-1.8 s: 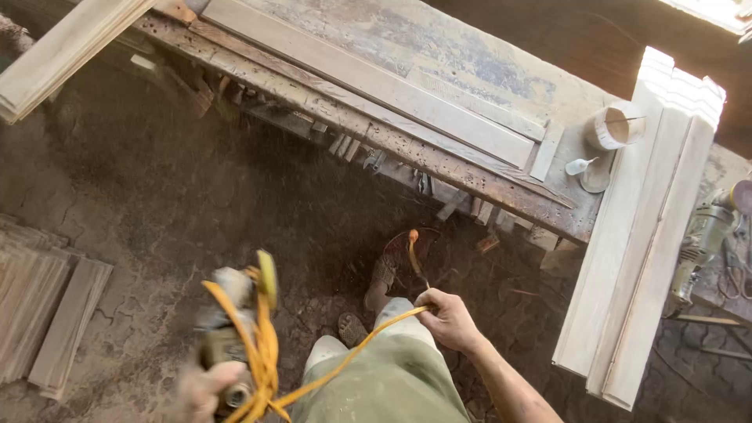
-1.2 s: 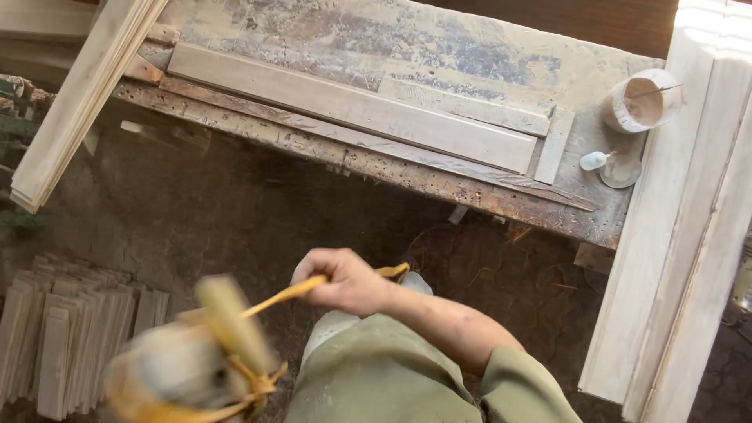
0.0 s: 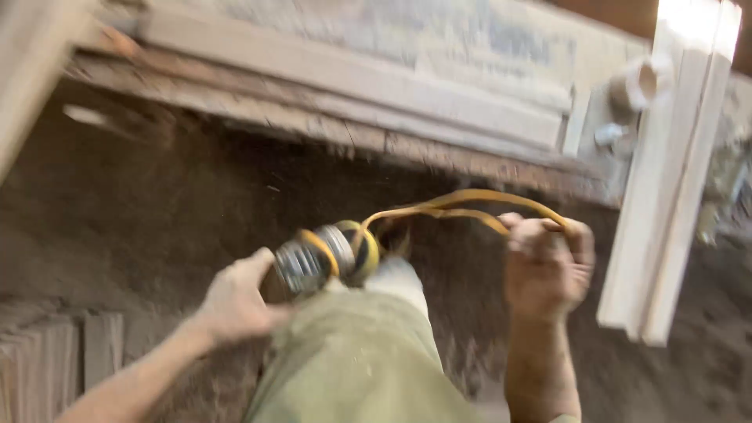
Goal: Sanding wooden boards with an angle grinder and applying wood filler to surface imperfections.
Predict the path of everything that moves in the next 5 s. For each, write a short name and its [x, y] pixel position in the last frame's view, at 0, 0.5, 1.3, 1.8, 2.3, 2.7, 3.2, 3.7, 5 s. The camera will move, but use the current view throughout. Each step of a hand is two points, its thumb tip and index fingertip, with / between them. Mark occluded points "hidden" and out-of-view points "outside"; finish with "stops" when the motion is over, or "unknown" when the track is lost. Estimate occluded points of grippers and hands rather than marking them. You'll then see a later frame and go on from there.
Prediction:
angle grinder with yellow-rimmed sanding pad: [308, 264] [259, 263] [355, 307] [355, 294] [354, 282] [354, 272] [356, 272] [356, 274] [201, 214]
yellow power cord with plug: [470, 200] [488, 368] [409, 279] [464, 269] [460, 270] [431, 246] [460, 256] [466, 257] [327, 276]
left hand: [288, 311]/[284, 272] [254, 239]/[257, 244] [351, 313]/[350, 313] unknown
right hand: [539, 238]/[543, 229] [519, 387]/[517, 383] [383, 247]/[386, 242] [480, 199]/[480, 199] [478, 191]/[478, 193] [421, 211]/[418, 210] [446, 198]/[457, 202] [447, 200]/[460, 198] [321, 291]/[306, 306]

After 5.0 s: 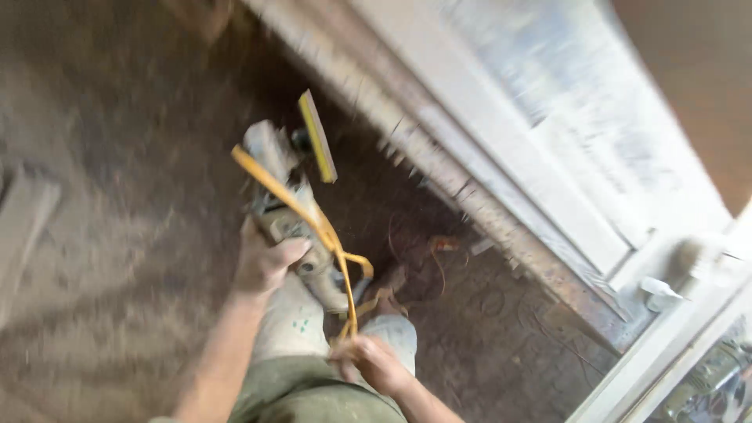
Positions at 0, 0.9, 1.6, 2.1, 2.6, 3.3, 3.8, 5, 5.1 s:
angle grinder with yellow-rimmed sanding pad: [288, 223] [375, 221] [489, 204] [449, 156] [460, 152] [521, 224] [489, 203] [537, 238] [512, 223]
yellow power cord with plug: [350, 308] [514, 282] stops
left hand: [297, 250]/[297, 219] [362, 257]/[353, 224] [410, 273]/[405, 243] [406, 240]/[386, 221] [425, 205]/[398, 216] [481, 256]/[454, 251] [459, 245]/[435, 248] [506, 272]/[464, 256] [483, 262]/[445, 250]
right hand: [359, 346]/[333, 351] [438, 343]/[435, 300] [514, 206]/[503, 189] [470, 155]/[459, 143] [479, 152]/[460, 145] [530, 214]/[520, 207] [484, 200]/[484, 193] [545, 235]/[535, 226] [512, 220]/[506, 215]

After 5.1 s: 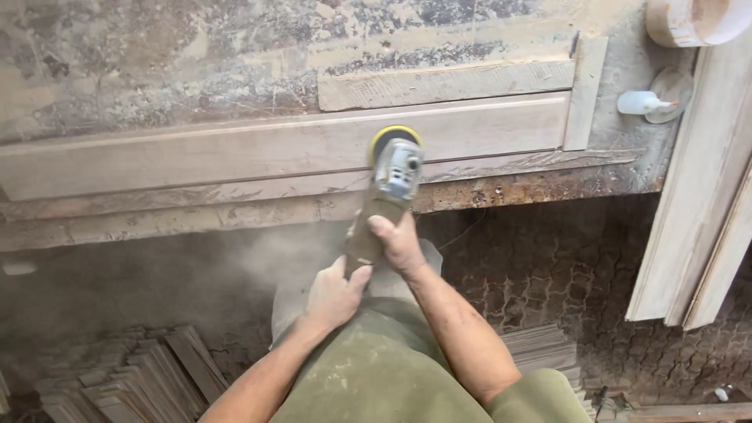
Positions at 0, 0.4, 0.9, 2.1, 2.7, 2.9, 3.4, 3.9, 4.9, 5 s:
angle grinder with yellow-rimmed sanding pad: [385, 202] [410, 209] [359, 216] [428, 190] [86, 212] outside [164, 204] [18, 224] [440, 180] [485, 179]
left hand: [373, 269]/[353, 264] [386, 275]/[367, 270] [351, 282]/[343, 291] [399, 250]/[376, 254] [111, 277]/[132, 290] [41, 284]/[77, 302] [180, 269]/[194, 283] [67, 286]/[105, 305] [422, 247]/[397, 247] [469, 241]/[433, 240]
right hand: [363, 220]/[368, 206] [381, 223]/[385, 211] [332, 235]/[345, 219] [419, 195]/[416, 180] [48, 238]/[85, 208] outside [125, 228]/[144, 207] outside/[4, 229] [429, 185]/[423, 171] [476, 188]/[465, 170]

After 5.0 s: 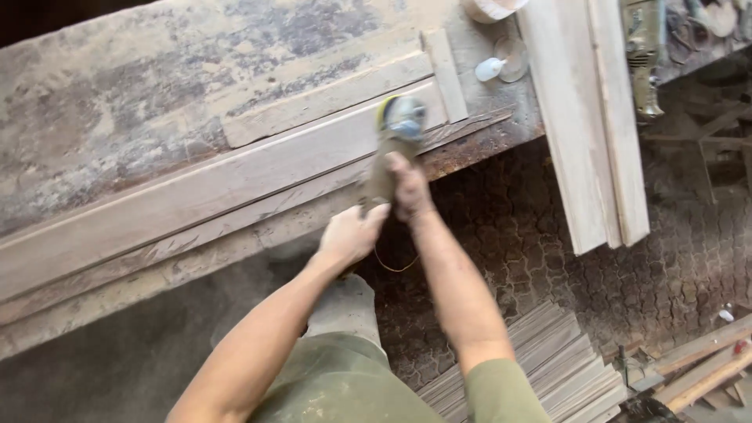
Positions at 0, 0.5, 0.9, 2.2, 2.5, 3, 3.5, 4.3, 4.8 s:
angle grinder with yellow-rimmed sanding pad: [391, 159] [286, 206] [55, 308] [410, 173] [275, 230] outside outside outside outside
left hand: [392, 211]/[369, 227] [276, 265]/[274, 277] [92, 367]/[123, 376] [401, 221]/[380, 233] [270, 289]/[271, 299] [54, 409]/[92, 415] [76, 398]/[107, 412] outside/[120, 378] outside
right hand: [390, 171]/[376, 159] [298, 207]/[293, 201] [82, 316]/[96, 291] [411, 166]/[397, 169] [285, 228]/[279, 223] outside [1, 380]/[42, 347] outside/[57, 403] [300, 310]/[315, 290]

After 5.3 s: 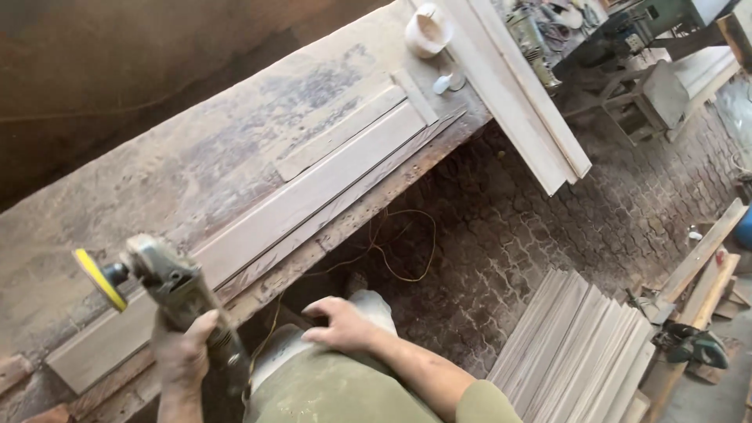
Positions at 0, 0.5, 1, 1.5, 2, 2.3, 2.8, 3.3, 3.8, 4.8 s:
angle grinder with yellow-rimmed sanding pad: [182, 300] [404, 210] [501, 160] [518, 92] [509, 79] stops
small white glue bottle: [442, 85] [442, 85] [442, 85] [442, 85] [448, 84] [463, 108] [501, 168] [482, 173] [440, 186] [370, 208]
left hand: [211, 318]/[191, 294] [442, 219]/[421, 198] [522, 165]/[499, 156] [463, 106]/[446, 108] [459, 80]/[450, 86] [512, 85]/[505, 99] [509, 169]/[496, 186] [493, 172]/[484, 196] [493, 150]/[487, 166] [378, 199]/[366, 206]
right hand: [311, 338]/[308, 314] [439, 266]/[441, 253] [494, 231]/[492, 228] [504, 157]/[504, 156] [513, 139]/[513, 139] [525, 89]/[518, 80] [506, 159]/[502, 157] [484, 163]/[483, 163] [535, 56]/[535, 57] [422, 31]/[423, 32]

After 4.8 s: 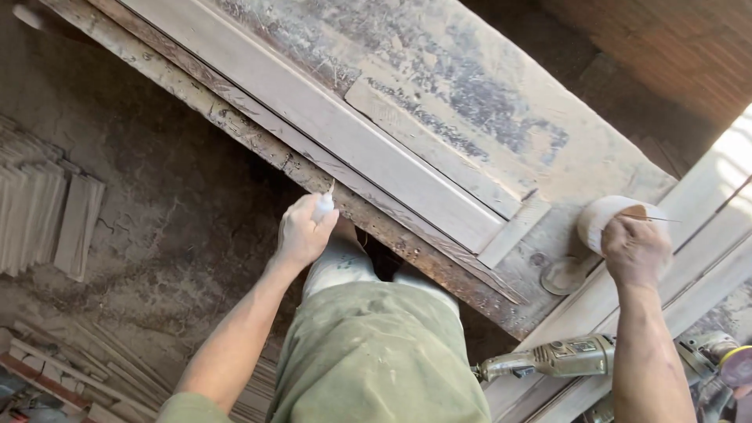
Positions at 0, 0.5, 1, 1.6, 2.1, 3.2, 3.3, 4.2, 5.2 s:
small white glue bottle: [323, 207] [336, 184] [362, 207] [335, 170] [292, 153] [320, 153] [324, 148] [331, 210] [298, 186]
left hand: [334, 214]/[326, 201] [337, 185]/[325, 196] [361, 208]/[358, 212] [334, 169]/[332, 176] [290, 149]/[293, 157] [313, 149]/[314, 158] [321, 147]/[320, 157] [349, 217]/[344, 209] [306, 199]/[302, 188]
right hand: [617, 224]/[617, 226] [596, 245]/[594, 245] [494, 233]/[498, 232] [458, 231]/[462, 229] [430, 209]/[434, 208] [410, 197]/[413, 197] [405, 196]/[408, 194] [619, 249]/[622, 246] [425, 218]/[432, 198]

